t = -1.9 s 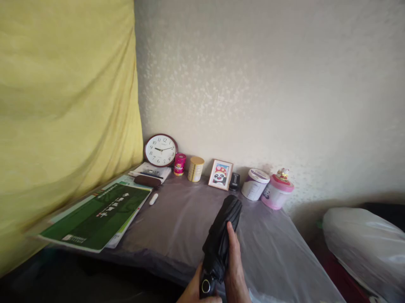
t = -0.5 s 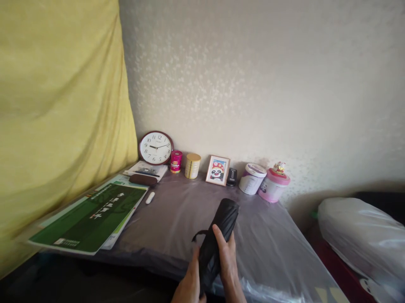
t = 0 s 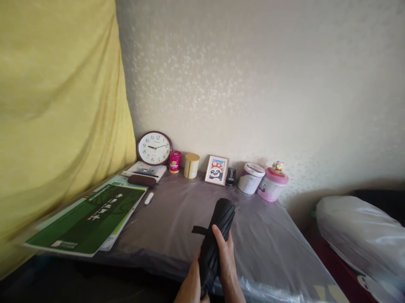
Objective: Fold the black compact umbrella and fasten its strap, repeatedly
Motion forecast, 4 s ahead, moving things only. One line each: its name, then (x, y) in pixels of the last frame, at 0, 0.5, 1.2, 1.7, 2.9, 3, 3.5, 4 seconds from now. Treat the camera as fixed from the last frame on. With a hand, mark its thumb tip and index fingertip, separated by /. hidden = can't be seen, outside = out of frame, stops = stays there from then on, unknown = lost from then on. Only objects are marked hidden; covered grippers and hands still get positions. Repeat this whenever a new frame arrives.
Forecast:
black compact umbrella: (214, 242) (213, 242) (209, 234) (208, 233) (203, 238) (203, 238) (207, 237) (197, 233)
left hand: (206, 297)/(203, 249) (206, 293)/(202, 247) (199, 260)/(201, 230) (197, 259)/(206, 235) (183, 278)/(193, 239) (182, 279)/(194, 239) (176, 279)/(195, 242) (175, 252)/(173, 231)
right hand: (216, 227)/(216, 224) (215, 227)/(215, 224) (212, 230)/(219, 222) (216, 238)/(216, 238) (211, 224)/(207, 220) (208, 228)/(202, 221) (227, 235)/(224, 229) (239, 237)/(236, 235)

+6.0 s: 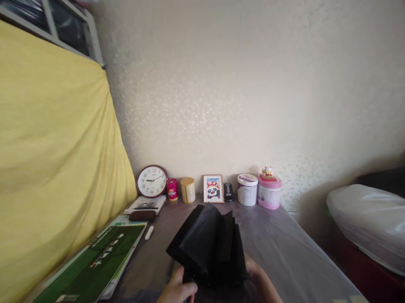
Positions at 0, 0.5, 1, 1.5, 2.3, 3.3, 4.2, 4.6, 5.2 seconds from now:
black compact umbrella: (206, 246) (222, 257) (219, 258) (218, 259) (214, 255) (222, 259) (216, 256) (216, 256) (215, 252)
left hand: (196, 288)/(197, 278) (195, 296)/(201, 258) (201, 294)/(202, 256) outside/(210, 270) outside/(213, 259) outside/(213, 259) outside/(210, 261) (205, 297)/(204, 259) (210, 302)/(214, 262)

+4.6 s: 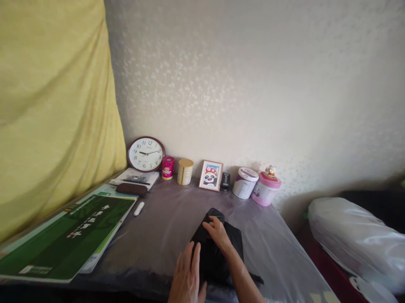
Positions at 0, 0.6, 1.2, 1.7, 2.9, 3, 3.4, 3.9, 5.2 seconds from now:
left hand: (196, 281)/(200, 246) (199, 285)/(207, 248) (196, 285)/(202, 246) (197, 284)/(204, 245) (197, 281)/(199, 250) (200, 278)/(201, 251) (202, 282)/(211, 246) (195, 284)/(207, 247) (199, 285)/(204, 242)
right hand: (204, 222)/(206, 217) (201, 237)/(195, 240) (209, 214)/(206, 219) unknown

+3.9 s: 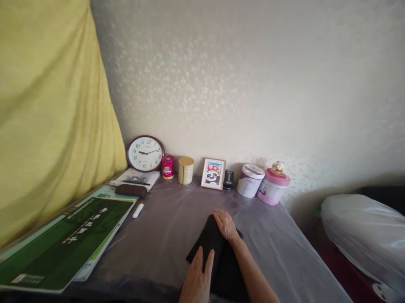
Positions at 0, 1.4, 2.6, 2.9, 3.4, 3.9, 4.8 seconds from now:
black compact umbrella: (214, 247) (217, 252) (212, 252) (210, 253) (211, 251) (209, 248) (217, 257)
left hand: (196, 294)/(209, 251) (199, 296)/(205, 247) (199, 294)/(204, 250) (196, 293)/(195, 260) (200, 301)/(210, 251) (193, 301)/(205, 248) (193, 276)/(197, 237)
right hand: (216, 214)/(211, 214) (240, 236)/(236, 238) (213, 217)/(213, 214) (209, 220)/(208, 221) (205, 231)/(201, 234) (214, 214)/(209, 212) (249, 238)/(245, 234)

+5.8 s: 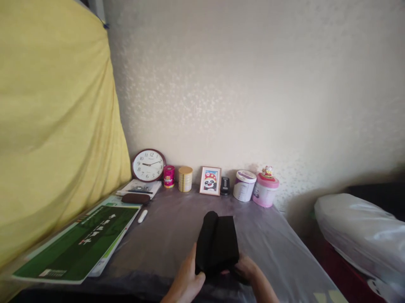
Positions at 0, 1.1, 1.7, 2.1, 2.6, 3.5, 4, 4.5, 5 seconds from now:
left hand: (200, 276)/(198, 242) (200, 286)/(200, 248) (202, 289)/(207, 248) (195, 281)/(207, 250) (197, 292)/(203, 249) (197, 292)/(203, 248) (198, 292)/(201, 252) (204, 293)/(211, 251) (197, 281)/(209, 251)

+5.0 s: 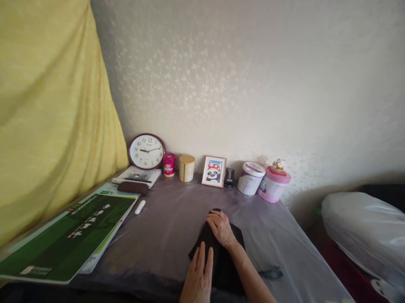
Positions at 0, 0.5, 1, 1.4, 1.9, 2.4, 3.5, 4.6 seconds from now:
left hand: (199, 280)/(212, 249) (200, 294)/(208, 249) (199, 291)/(207, 247) (198, 298)/(207, 248) (201, 290)/(206, 256) (208, 283)/(212, 255) (207, 289)/(207, 244) (202, 295)/(204, 243)
right hand: (209, 219)/(204, 222) (239, 219)/(236, 217) (240, 237)/(238, 238) (224, 224)/(223, 225) (210, 222)/(211, 218) (205, 228)/(203, 234) (223, 210)/(219, 208) (228, 232)/(227, 231)

